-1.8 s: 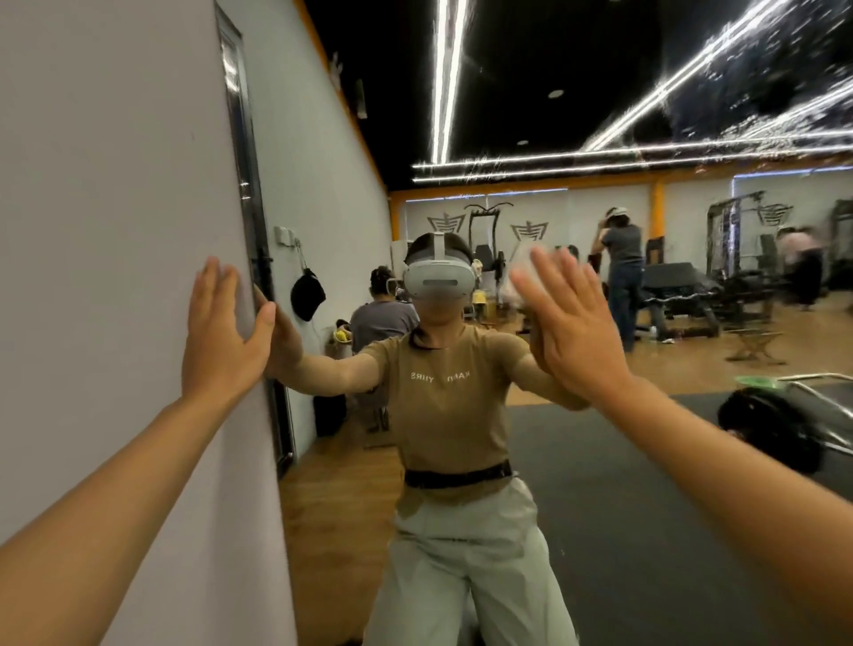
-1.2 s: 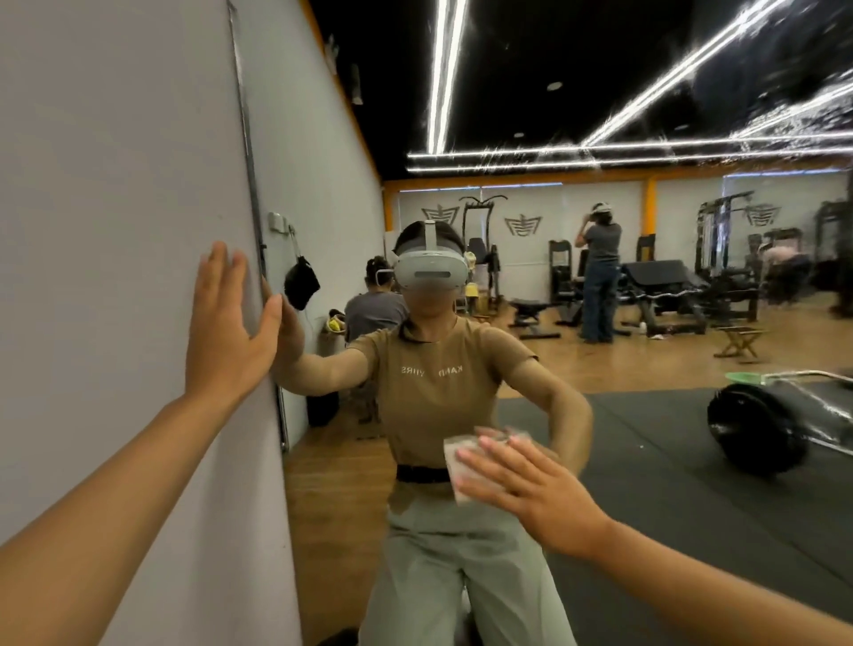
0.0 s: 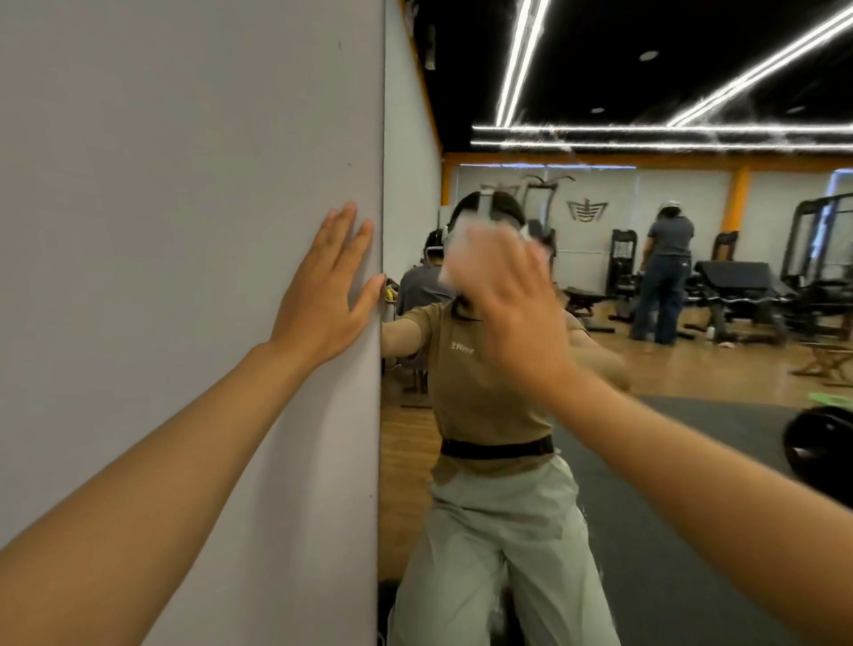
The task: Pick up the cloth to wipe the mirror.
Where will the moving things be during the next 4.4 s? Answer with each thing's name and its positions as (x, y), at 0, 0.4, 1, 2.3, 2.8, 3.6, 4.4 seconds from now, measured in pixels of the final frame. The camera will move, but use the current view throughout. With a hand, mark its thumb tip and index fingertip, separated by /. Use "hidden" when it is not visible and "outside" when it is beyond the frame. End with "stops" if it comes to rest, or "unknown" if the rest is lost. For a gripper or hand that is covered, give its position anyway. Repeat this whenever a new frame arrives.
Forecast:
folded white cloth: (469, 253) (405, 380) (399, 547) (522, 421) (650, 345) (719, 336) (814, 315)
left hand: (379, 273)/(361, 214) (368, 283)/(364, 223) (365, 286)/(364, 227) (376, 290)/(362, 242) (388, 293)/(359, 247) stops
right hand: (496, 301)/(467, 245) (450, 401)/(395, 372) (448, 578)/(391, 546) (548, 458)/(522, 418) (657, 382)/(651, 342) (726, 375)/(721, 332) (790, 357)/(826, 306)

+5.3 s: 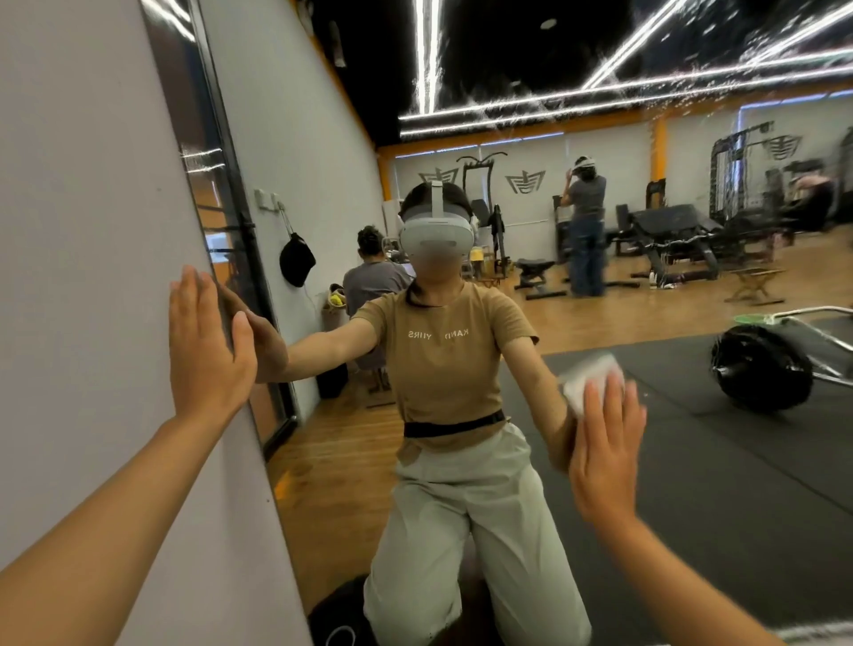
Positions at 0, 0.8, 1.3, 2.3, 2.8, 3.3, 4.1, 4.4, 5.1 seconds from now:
folded white cloth: (592, 386) (585, 482) (587, 516) (502, 635) (503, 505) (443, 564) (390, 524) (354, 558) (308, 487)
left hand: (235, 310)/(194, 269) (374, 505)/(345, 458) (371, 499)/(341, 459) (369, 497)/(337, 461) (368, 498)/(334, 463) (362, 506)/(338, 463) (319, 521)/(323, 478) (250, 575)/(228, 533) (244, 579)/(227, 539)
right hand: (586, 418)/(595, 379) (590, 515)/(576, 473) (610, 541)/(584, 503) outside/(497, 614) (489, 532)/(509, 500) (464, 593)/(442, 553) (403, 549)/(384, 514) (378, 583)/(342, 557) (320, 515)/(306, 484)

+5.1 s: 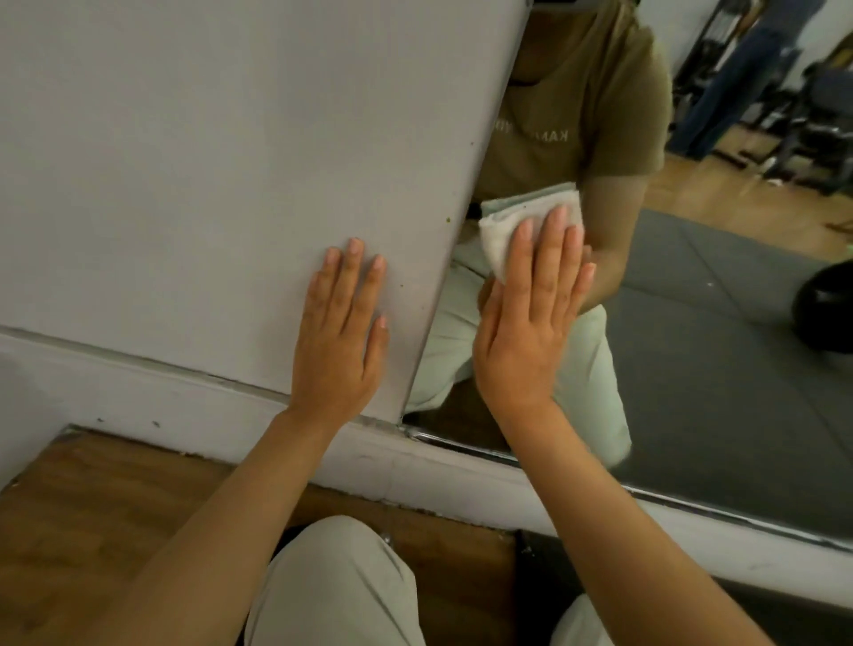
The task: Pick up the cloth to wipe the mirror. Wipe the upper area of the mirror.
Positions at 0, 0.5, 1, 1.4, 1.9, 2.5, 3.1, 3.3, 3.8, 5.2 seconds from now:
folded white cloth: (528, 232) (434, 376) (515, 196) (455, 364) (535, 370) outside hidden hidden hidden hidden
left hand: (376, 312)/(367, 255) (374, 314)/(367, 255) (383, 322)/(377, 260) (386, 326)/(380, 263) (468, 386)/(437, 346) unknown
right hand: (514, 276)/(549, 225) (468, 409)/(432, 367) (524, 252)/(537, 184) (508, 409)/(454, 353) (595, 440)/(549, 362) outside unknown

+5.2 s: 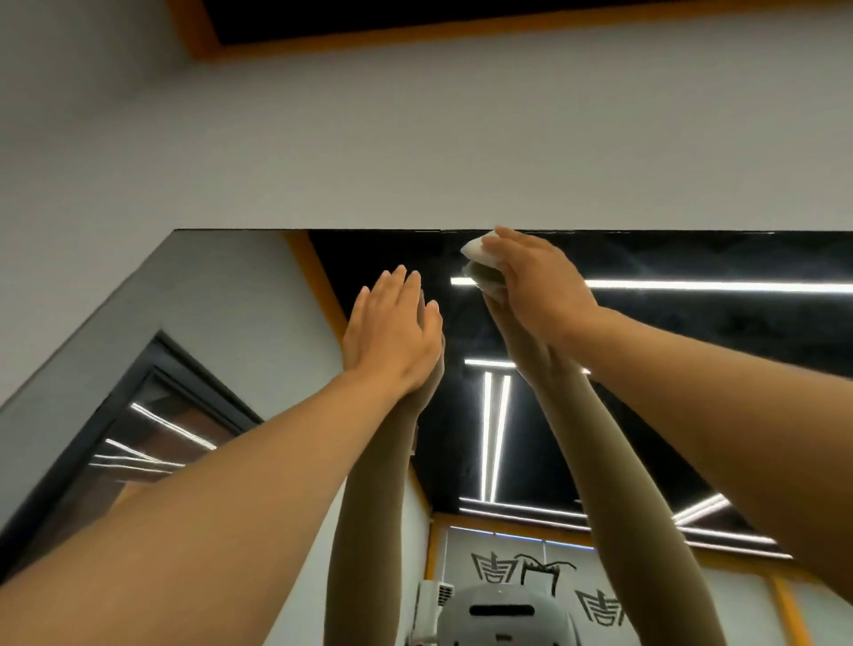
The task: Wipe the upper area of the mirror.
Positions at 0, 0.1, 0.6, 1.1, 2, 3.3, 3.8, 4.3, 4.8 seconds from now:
folded white cloth: (482, 250) (459, 244) (421, 246) (646, 239) (625, 356) (428, 335) (368, 336) (385, 251) (397, 264)
left hand: (430, 297)/(414, 262) (419, 295)/(403, 262) (409, 295)/(401, 260) (410, 299)/(405, 263) (413, 304)/(404, 270) (355, 309)/(365, 274) (337, 307)/(350, 273) stops
right hand: (494, 264)/(486, 236) (465, 257)/(461, 240) (429, 256)/(415, 228) (642, 249)/(647, 217) (669, 401)/(601, 351) (452, 363)/(409, 328) (393, 368)/(350, 334) (399, 264)/(376, 238) (410, 279)/(383, 252)

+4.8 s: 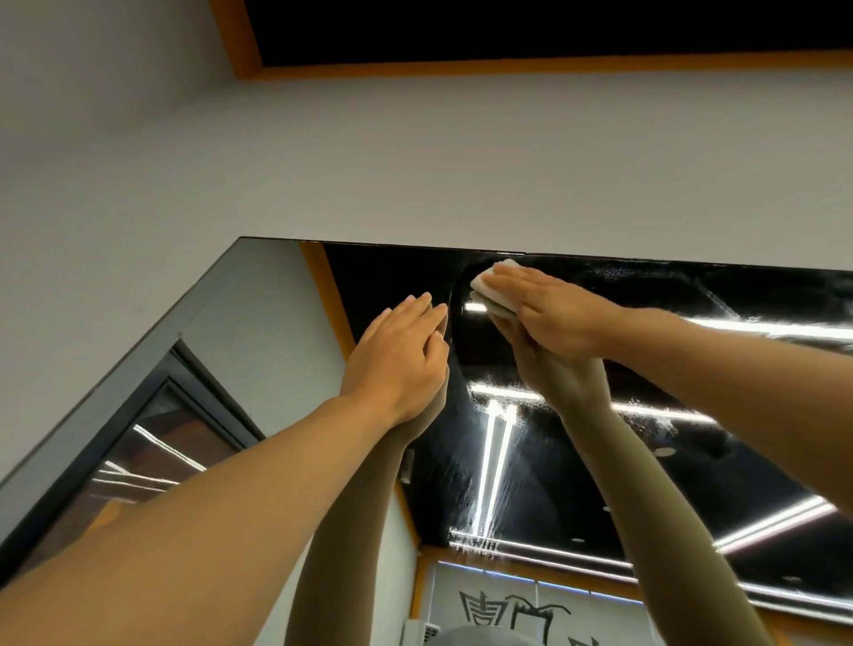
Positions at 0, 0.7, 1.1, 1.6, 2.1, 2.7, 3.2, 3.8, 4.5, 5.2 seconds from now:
folded white cloth: (496, 284) (497, 307) (535, 445) (626, 532) (800, 423) outside outside outside outside outside
left hand: (435, 325)/(443, 291) (433, 333)/(441, 298) (457, 337)/(446, 300) (484, 344)/(444, 306) (486, 343)/(450, 315) (614, 405)/(564, 355) (610, 407)/(559, 358) (605, 422)/(567, 362) (607, 449)/(563, 376) (593, 455)/(557, 379)
right hand: (512, 299)/(478, 271) (504, 327)/(481, 287) (578, 484)/(512, 432) (675, 597)/(595, 557) (829, 491)/(764, 413) outside/(838, 324) outside outside outside outside

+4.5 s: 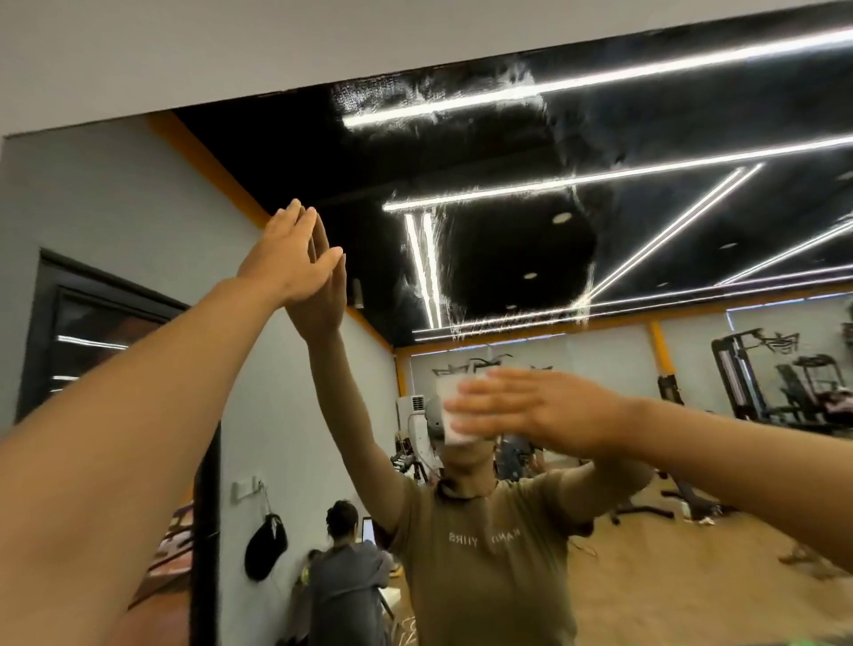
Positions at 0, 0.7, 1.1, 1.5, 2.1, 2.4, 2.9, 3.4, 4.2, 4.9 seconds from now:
folded white cloth: (461, 408) (410, 415) (373, 288) (344, 279) (293, 433) (283, 217) (206, 317) (203, 395) (245, 560) (338, 556)
left hand: (337, 247)/(311, 203) (331, 253)/(309, 207) (325, 254)/(308, 208) (311, 258)/(307, 210) (177, 337)/(180, 300) (169, 359)/(165, 315) (161, 364)/(161, 318) (162, 365)/(163, 320) (186, 374)/(165, 321) (190, 374)/(169, 321)
right hand: (517, 421)/(450, 417) (470, 403)/(406, 418) (404, 340)/(354, 299) (376, 310)/(336, 276) (342, 452)/(277, 440) (295, 246)/(275, 208) (246, 335)/(190, 314) (240, 442)/(179, 411) (282, 609)/(224, 577) (392, 587)/(318, 572)

